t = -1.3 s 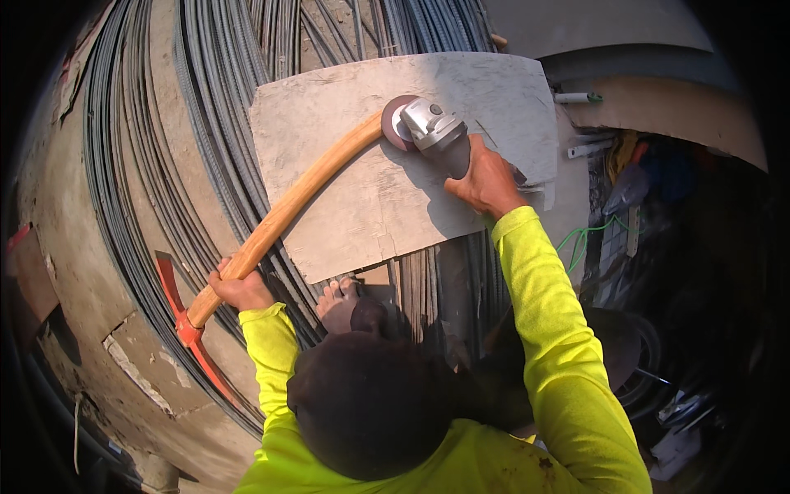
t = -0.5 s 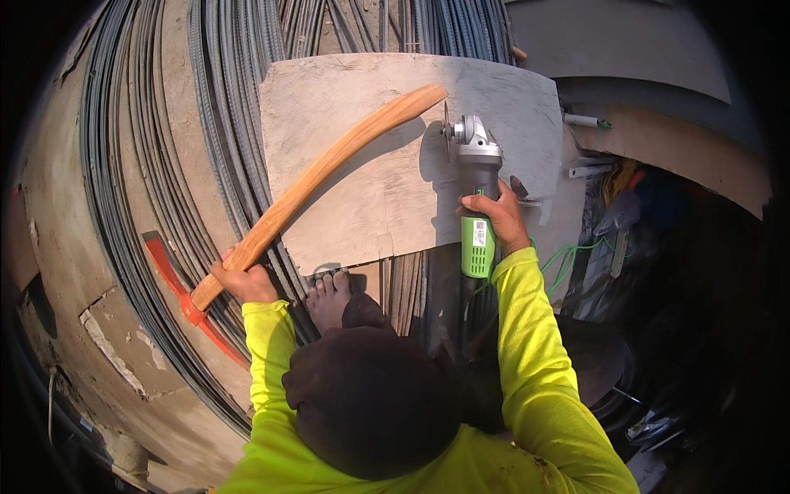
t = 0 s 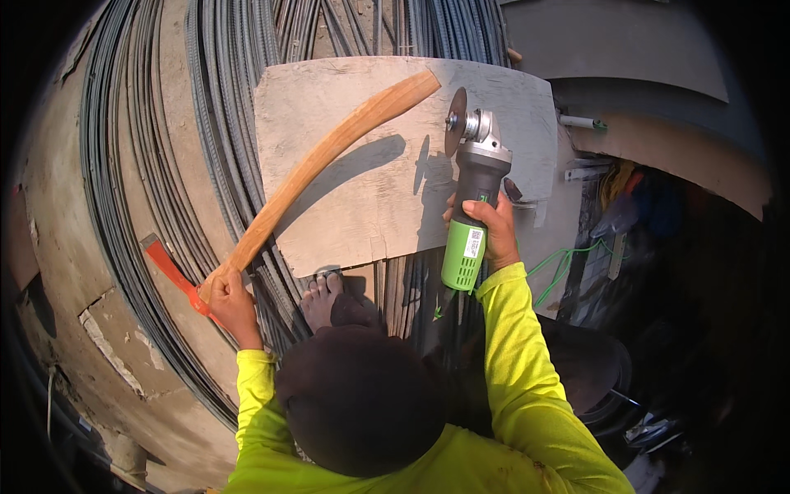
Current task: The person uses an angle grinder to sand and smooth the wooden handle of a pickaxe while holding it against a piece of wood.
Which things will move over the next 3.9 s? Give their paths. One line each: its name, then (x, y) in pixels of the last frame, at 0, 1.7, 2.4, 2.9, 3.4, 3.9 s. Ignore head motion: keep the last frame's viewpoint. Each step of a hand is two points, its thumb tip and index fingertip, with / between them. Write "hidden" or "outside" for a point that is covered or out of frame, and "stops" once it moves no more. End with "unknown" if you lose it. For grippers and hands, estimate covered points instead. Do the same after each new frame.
pickaxe with wooden handle and red head: (281, 201) (317, 148) (300, 168) (300, 174) (295, 193) (295, 188)
green and black angle grinder: (476, 191) (461, 191) (479, 190) (501, 174) (514, 168) (467, 168)
left hand: (238, 264)/(237, 266) (335, 151)/(319, 139) (341, 152)/(325, 139) (345, 152)/(329, 142) stops
right hand: (467, 201)/(463, 186) (457, 194)/(447, 173) (478, 201)/(462, 180) (498, 192)/(489, 172) (509, 182)/(500, 160) (472, 201)/(494, 157)

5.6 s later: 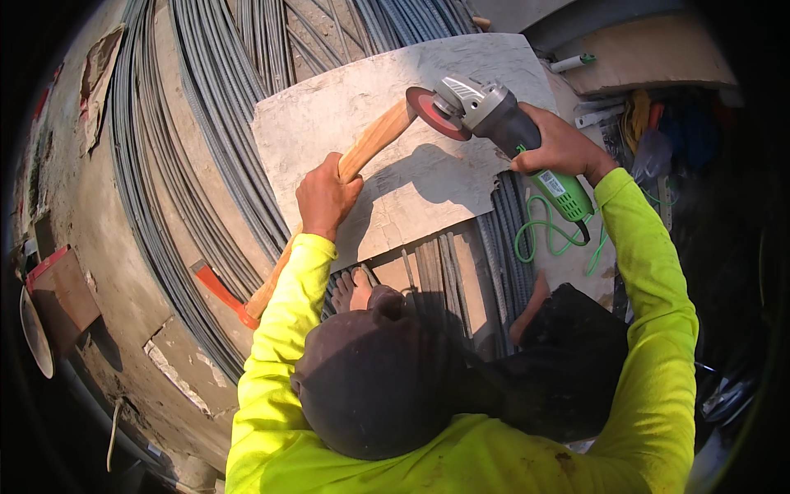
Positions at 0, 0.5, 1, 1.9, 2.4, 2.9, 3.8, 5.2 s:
pickaxe with wooden handle and red head: (318, 204) (311, 194) (285, 160) (271, 165) (284, 187) (284, 187) (284, 187) (274, 184)
green and black angle grinder: (512, 133) (501, 129) (460, 106) (415, 152) (450, 144) (458, 155) (482, 153) (533, 114)
left hand: (356, 178)/(341, 168) (347, 170)/(332, 159) (311, 150)/(301, 148) (297, 156)/(284, 150) (403, 200)/(429, 219) (416, 201)/(445, 218) (454, 208)/(451, 214) (281, 199)/(245, 187)
right hand: (518, 162)/(509, 124) (507, 162)/(516, 112) (460, 141)/(480, 97) (396, 157)/(406, 143) (455, 137)/(425, 139) (469, 139)/(438, 141) (488, 149)/(457, 146) (525, 133)/(541, 116)

